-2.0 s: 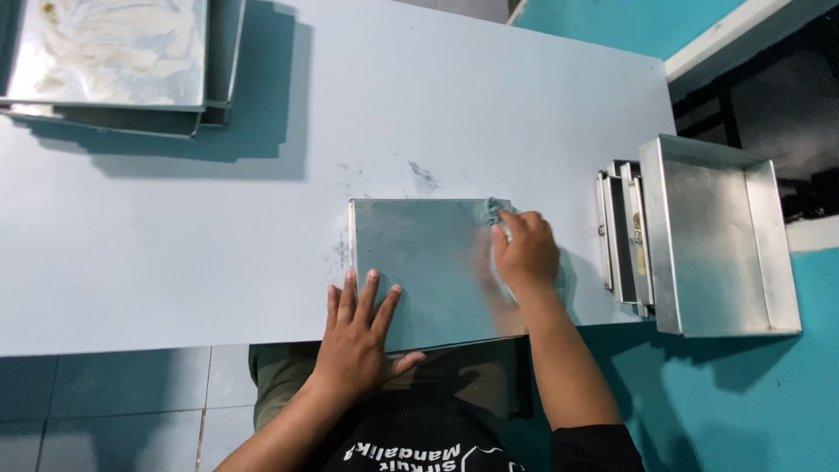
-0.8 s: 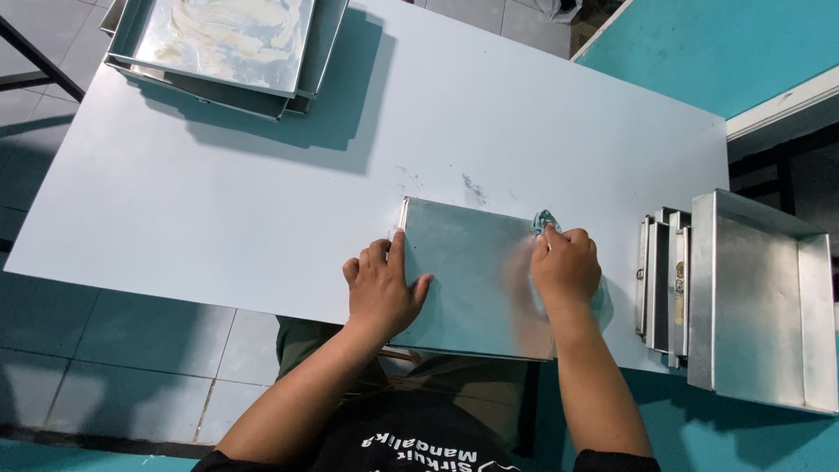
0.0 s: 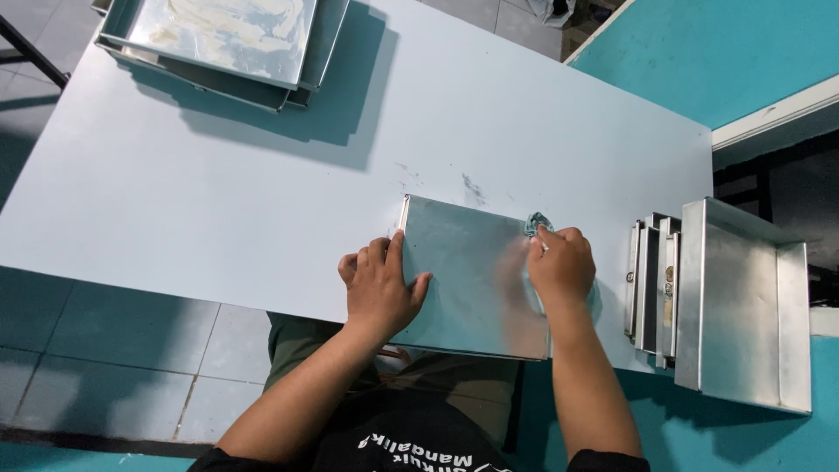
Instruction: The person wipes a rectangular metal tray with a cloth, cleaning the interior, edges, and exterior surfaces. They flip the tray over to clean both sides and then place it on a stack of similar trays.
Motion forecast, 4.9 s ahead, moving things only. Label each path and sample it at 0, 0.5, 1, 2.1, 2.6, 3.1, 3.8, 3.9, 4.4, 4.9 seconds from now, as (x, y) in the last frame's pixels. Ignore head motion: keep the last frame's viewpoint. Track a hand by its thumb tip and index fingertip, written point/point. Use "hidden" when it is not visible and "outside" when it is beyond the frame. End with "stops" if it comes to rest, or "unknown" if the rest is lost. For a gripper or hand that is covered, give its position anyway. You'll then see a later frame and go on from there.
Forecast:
light blue cloth: (539, 227) (504, 250) (504, 253) (496, 260) (493, 244) (509, 242) (561, 272) (545, 259) (500, 251) (537, 236)
right hand: (536, 244)/(541, 231) (425, 252)/(417, 241) (422, 243)/(424, 236) (416, 246)/(417, 237) (414, 220)/(415, 214) (431, 212)/(429, 204) (494, 229)/(498, 215) (466, 228)/(471, 214) (416, 248)/(415, 239) (528, 254)/(532, 237)

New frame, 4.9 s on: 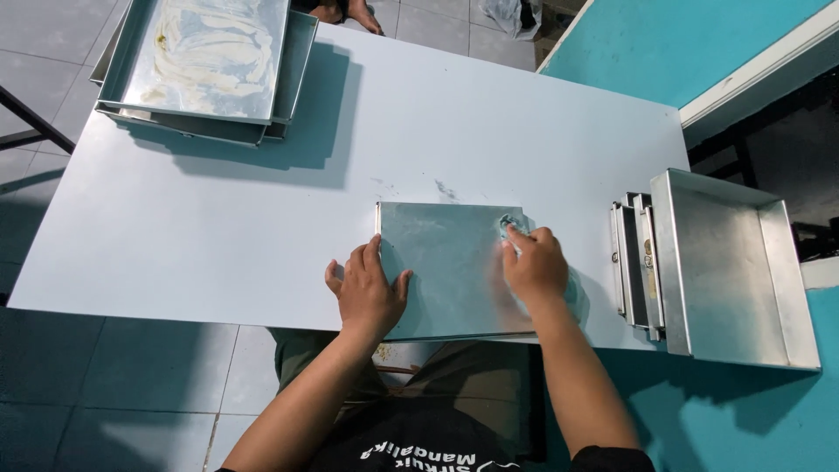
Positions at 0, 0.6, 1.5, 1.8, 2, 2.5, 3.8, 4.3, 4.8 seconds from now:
light blue cloth: (514, 229) (524, 295) (480, 258) (475, 297) (479, 282) (467, 300) (480, 304) (565, 301) (523, 286)
left hand: (407, 274)/(376, 239) (395, 256)/(376, 231) (399, 207)/(387, 208) (397, 204)/(387, 207) (398, 205)/(387, 208) (397, 206)/(386, 208) (433, 234)/(417, 201) (426, 234)/(415, 200) (400, 227)/(414, 200)
right hand: (507, 247)/(510, 232) (444, 293)/(443, 285) (403, 256)/(400, 249) (401, 321)/(397, 310) (401, 286)/(400, 277) (395, 333)/(386, 321) (396, 330)/(401, 326) (490, 299)/(493, 297) (449, 300)/(449, 298)

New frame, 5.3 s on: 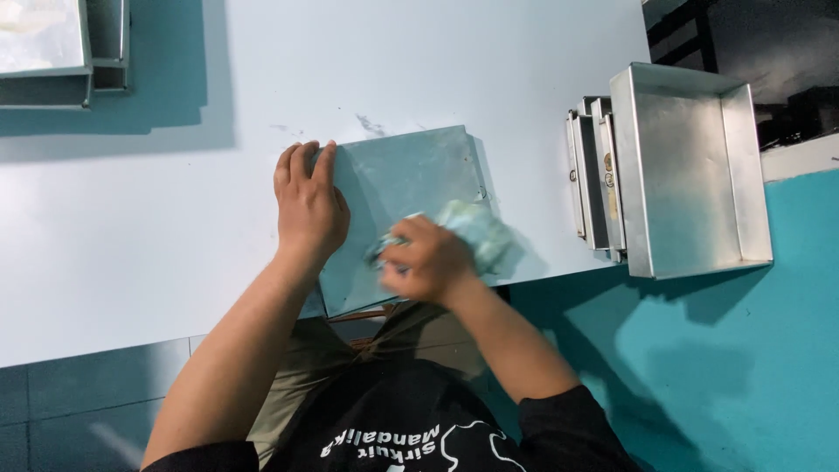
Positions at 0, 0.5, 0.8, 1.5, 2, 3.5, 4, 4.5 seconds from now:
shallow rectangular metal tray: (401, 216) (399, 220) (398, 225) (394, 227) (394, 228) (414, 218) (424, 222) (415, 230)
light blue cloth: (472, 233) (519, 229) (484, 241) (502, 241) (453, 183) (517, 193) (571, 224) (553, 181)
left hand: (324, 189)/(331, 151) (325, 190)/(332, 154) (323, 189)/(329, 152) (324, 188)/(324, 151) (323, 189)/(324, 151) (326, 179)/(277, 140) (350, 217)/(285, 200) (354, 226)/(301, 208)
right hand: (390, 263)/(395, 265) (450, 207)/(446, 198) (400, 234)/(396, 225) (420, 218)/(420, 201) (436, 188)/(439, 174) (505, 177)/(515, 164) (569, 204)/(583, 197) (546, 197)/(535, 181)

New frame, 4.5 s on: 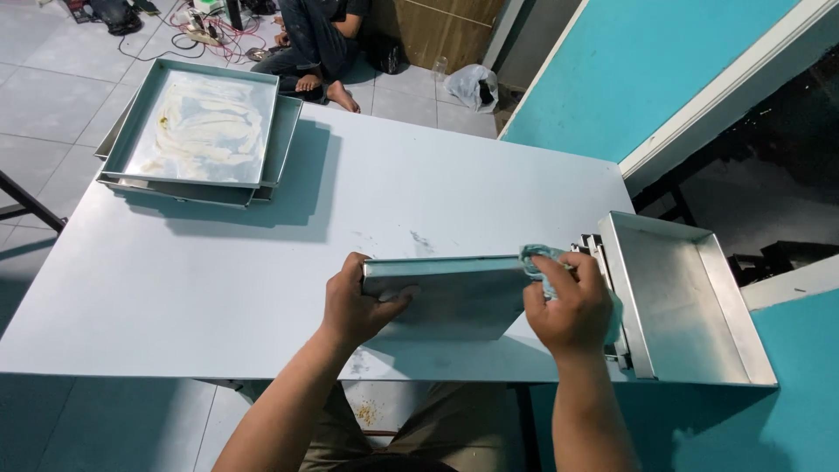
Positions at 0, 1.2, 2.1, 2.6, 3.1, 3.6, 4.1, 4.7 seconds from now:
light blue cloth: (548, 266) (539, 296) (528, 293) (486, 290) (549, 265) (535, 303) (544, 275) (557, 286)
left hand: (407, 289)/(374, 272) (405, 296)/(375, 277) (403, 292)/(375, 271) (393, 296)/(368, 278) (405, 293)/(370, 277) (403, 293)/(371, 276) (403, 296)/(371, 279) (378, 336)/(362, 315)
right hand: (544, 278)/(535, 265) (471, 288)/(455, 268) (456, 285)/(443, 265) (373, 294)/(375, 276) (547, 272)/(543, 260) (456, 289)/(453, 277) (539, 280)/(533, 272) (554, 291)/(555, 280)

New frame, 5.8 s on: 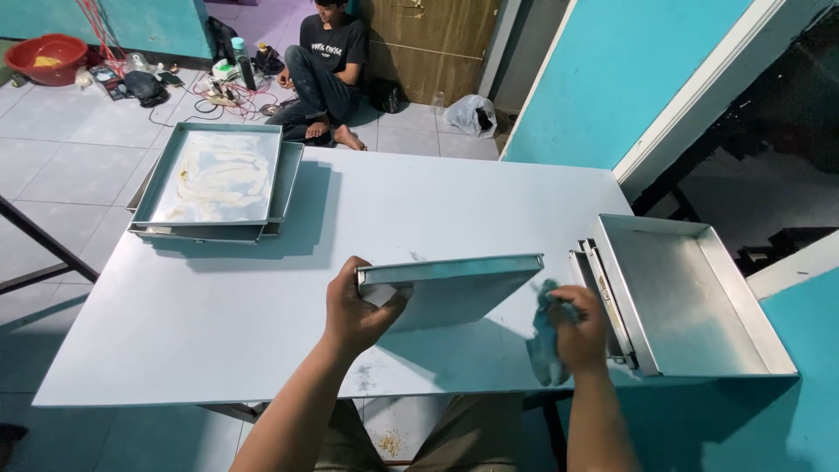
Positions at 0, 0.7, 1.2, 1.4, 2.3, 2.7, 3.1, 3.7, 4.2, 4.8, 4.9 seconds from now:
light blue cloth: (548, 334) (513, 263) (511, 255) (498, 255) (470, 284) (520, 252) (493, 270) (501, 246) (515, 266) (461, 264) (515, 281)
left hand: (403, 291)/(379, 281) (410, 277)/(385, 268) (414, 292)/(382, 273) (417, 295)/(388, 275) (404, 288)/(394, 271) (415, 295)/(383, 277) (400, 297)/(376, 277) (409, 297)/(373, 284) (408, 291)/(378, 279) (404, 319)/(389, 305) (396, 320)/(382, 311)
right hand: (548, 302)/(551, 297) (498, 274)/(507, 259) (508, 269)/(511, 262) (493, 268)/(494, 259) (373, 281)/(371, 272) (524, 251)/(517, 248) (405, 277)/(401, 271) (505, 260)/(499, 248) (442, 273)/(434, 267) (454, 281)/(448, 260) (499, 281)/(505, 258)

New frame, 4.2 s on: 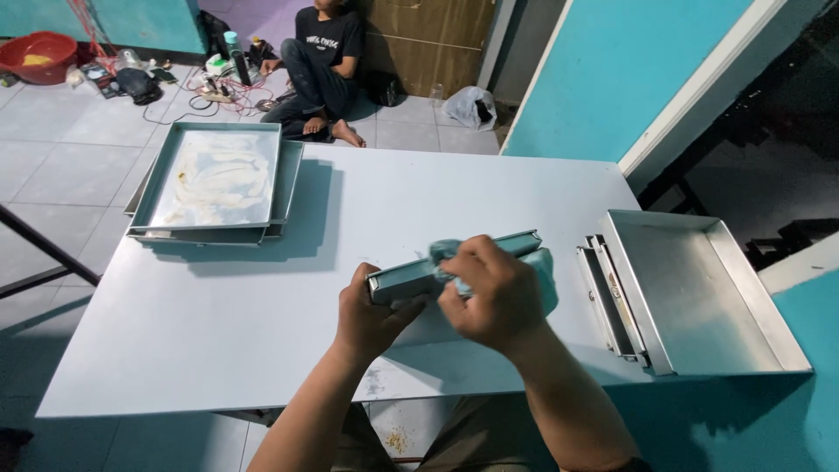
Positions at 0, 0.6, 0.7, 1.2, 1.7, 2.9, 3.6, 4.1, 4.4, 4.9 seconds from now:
shallow rectangular metal tray: (446, 288) (468, 292) (464, 294) (459, 299) (460, 292) (464, 281) (465, 284) (452, 279) (443, 287) (455, 288)
light blue cloth: (531, 273) (474, 272) (532, 289) (539, 342) (539, 332) (470, 294) (424, 271) (537, 246) (520, 243) (430, 271)
left hand: (416, 297)/(386, 285) (413, 325)/(397, 311) (404, 326)/(390, 317) (396, 300)/(362, 287) (415, 291)/(386, 287) (396, 283)/(388, 284) (409, 298)/(385, 291) (411, 291)/(383, 285) (410, 292)/(376, 280) (407, 297)/(384, 287)
right hand: (454, 280)/(446, 274) (467, 289)/(461, 268) (514, 289)/(521, 264) (556, 300)/(563, 283) (546, 301)/(548, 290) (372, 277)/(377, 271) (402, 283)/(401, 279) (535, 238)/(534, 236) (516, 244)/(515, 242) (420, 282)/(417, 275)

